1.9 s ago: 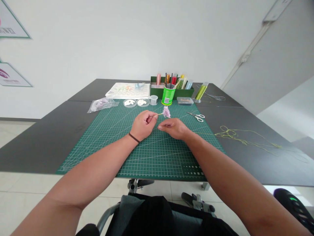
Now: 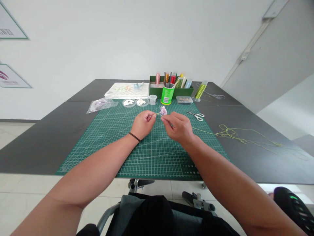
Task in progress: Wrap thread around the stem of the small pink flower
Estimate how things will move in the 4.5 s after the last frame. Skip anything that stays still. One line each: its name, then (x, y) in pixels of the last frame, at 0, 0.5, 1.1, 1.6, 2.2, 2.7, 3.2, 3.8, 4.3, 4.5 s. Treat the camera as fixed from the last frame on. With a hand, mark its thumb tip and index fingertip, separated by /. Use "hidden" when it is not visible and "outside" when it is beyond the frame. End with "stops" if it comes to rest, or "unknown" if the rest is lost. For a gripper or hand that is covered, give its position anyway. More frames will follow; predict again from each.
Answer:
small pink flower: (163, 111) (168, 123) (171, 129) (172, 129) (169, 122) (164, 112) (162, 110) (165, 113) (166, 124) (169, 126)
left hand: (155, 115)/(155, 118) (159, 123)/(159, 126) (161, 127)/(160, 130) (161, 126)/(160, 129) (159, 121)/(157, 125) (154, 115)/(154, 118) (152, 114)/(153, 116) (155, 117)/(155, 119) (159, 122)/(158, 125) (160, 125)/(159, 128)
right hand: (163, 120)/(161, 122) (167, 115)/(164, 117) (168, 113)/(167, 115) (165, 116)/(165, 117) (159, 123)/(163, 125) (158, 126)/(158, 128) (159, 127)/(158, 129) (164, 124)/(162, 126) (166, 120)/(163, 122) (167, 118)/(165, 120)

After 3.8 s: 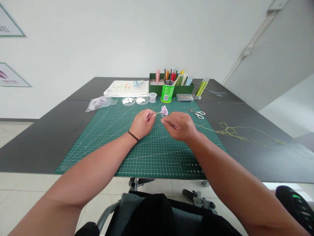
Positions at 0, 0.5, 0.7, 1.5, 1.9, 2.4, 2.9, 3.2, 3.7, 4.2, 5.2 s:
small pink flower: (164, 111) (166, 122) (168, 124) (171, 128) (172, 127) (171, 125) (169, 120) (167, 115) (162, 109) (163, 110) (169, 123)
left hand: (155, 115)/(155, 117) (158, 121)/(157, 124) (159, 123)/(158, 126) (161, 126)/(160, 129) (161, 125)/(160, 128) (161, 123)/(160, 126) (159, 120)/(159, 123) (156, 117)/(157, 119) (152, 112)/(153, 113) (153, 114)/(154, 116) (158, 122)/(158, 125)
right hand: (164, 122)/(161, 124) (166, 118)/(163, 120) (167, 116)/(165, 118) (167, 113)/(167, 114) (165, 114)/(165, 116) (161, 118)/(163, 120) (158, 125)/(164, 127) (157, 125)/(160, 126) (157, 126)/(157, 128) (159, 125)/(159, 128) (167, 113)/(165, 116)

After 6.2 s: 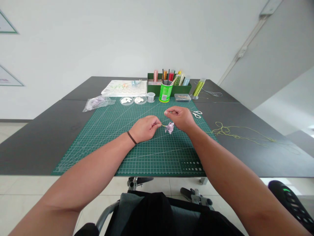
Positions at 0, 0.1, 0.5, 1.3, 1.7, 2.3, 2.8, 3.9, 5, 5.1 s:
small pink flower: (170, 128) (170, 128) (170, 127) (168, 117) (162, 106) (161, 105) (159, 104) (163, 110) (165, 121) (167, 123)
left hand: (159, 125)/(158, 128) (160, 125)/(158, 128) (159, 124)/(158, 127) (158, 119)/(158, 121) (152, 110)/(152, 112) (152, 110)/(152, 111) (150, 109)/(150, 110) (154, 114)/(153, 116) (157, 120)/(157, 122) (158, 122)/(158, 124)
right hand: (165, 113)/(165, 115) (165, 113)/(165, 115) (162, 116)/(163, 118) (156, 125)/(160, 127) (163, 120)/(158, 108) (155, 114)/(157, 118) (154, 122)/(155, 125) (158, 122)/(158, 125) (165, 115)/(162, 117) (166, 113)/(163, 115)

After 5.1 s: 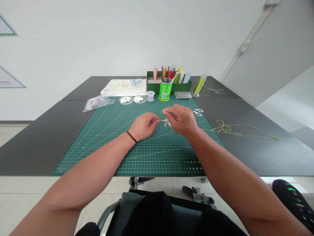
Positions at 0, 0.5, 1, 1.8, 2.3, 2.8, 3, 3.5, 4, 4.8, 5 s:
small pink flower: (167, 122) (170, 124) (171, 125) (169, 118) (162, 107) (159, 103) (158, 103) (160, 106) (162, 114) (169, 127) (170, 128)
left hand: (157, 121)/(157, 123) (159, 123)/(158, 125) (160, 124)/(159, 127) (158, 119)/(158, 121) (151, 111)/(151, 112) (148, 108)/(149, 110) (148, 109)/(149, 110) (150, 111)/(150, 113) (154, 117)/(154, 119) (158, 125)/(158, 126) (159, 126)/(159, 128)
right hand: (165, 112)/(162, 114) (168, 107)/(166, 109) (167, 108)/(165, 110) (159, 117)/(161, 119) (156, 121)/(157, 124) (156, 123)/(155, 126) (156, 124)/(155, 127) (156, 124)/(155, 128) (162, 117)/(160, 119) (166, 110)/(165, 113) (166, 110)/(166, 112)

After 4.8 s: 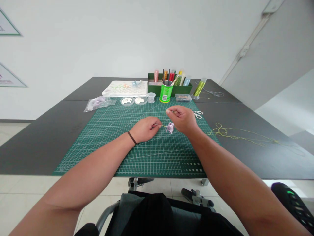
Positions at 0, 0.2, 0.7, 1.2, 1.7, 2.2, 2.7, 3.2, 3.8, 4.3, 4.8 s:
small pink flower: (170, 128) (170, 129) (169, 126) (170, 128) (171, 128) (170, 123) (164, 111) (159, 105) (164, 113) (168, 124) (171, 126)
left hand: (159, 126)/(159, 128) (160, 127)/(160, 129) (159, 125)/(159, 128) (159, 126)/(159, 128) (161, 126)/(160, 128) (159, 122)/(159, 125) (153, 114)/(154, 115) (149, 110)/(149, 111) (154, 116)/(154, 118) (158, 123)/(159, 124) (160, 125)/(161, 127)
right hand: (167, 111)/(166, 114) (167, 111)/(167, 113) (168, 112)/(168, 114) (169, 111)/(169, 113) (166, 114)/(166, 116) (160, 120)/(163, 121) (157, 125)/(159, 128) (156, 126)/(156, 130) (159, 124)/(157, 126) (167, 114)/(163, 116) (168, 111)/(165, 113)

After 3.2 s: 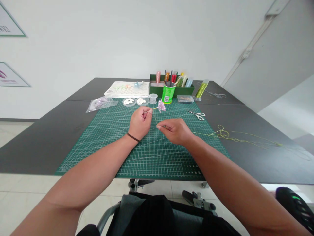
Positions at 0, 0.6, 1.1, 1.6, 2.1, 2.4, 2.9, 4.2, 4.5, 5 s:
small pink flower: (161, 106) (166, 114) (170, 125) (173, 128) (174, 128) (174, 127) (172, 121) (163, 106) (164, 108) (166, 112)
left hand: (151, 111)/(151, 112) (156, 117)/(156, 119) (160, 124)/(161, 125) (162, 127)/(163, 128) (163, 126)/(163, 128) (162, 125)/(162, 127) (160, 122)/(160, 123) (153, 111)/(153, 112) (154, 112)/(154, 113) (156, 116)/(155, 116)
right hand: (159, 127)/(158, 131) (162, 126)/(159, 128) (169, 116)/(165, 118) (170, 112)/(167, 114) (168, 114)/(167, 116) (165, 117)/(165, 119) (159, 125)/(165, 127) (157, 120)/(158, 124) (156, 125)/(156, 127) (157, 124)/(157, 127)

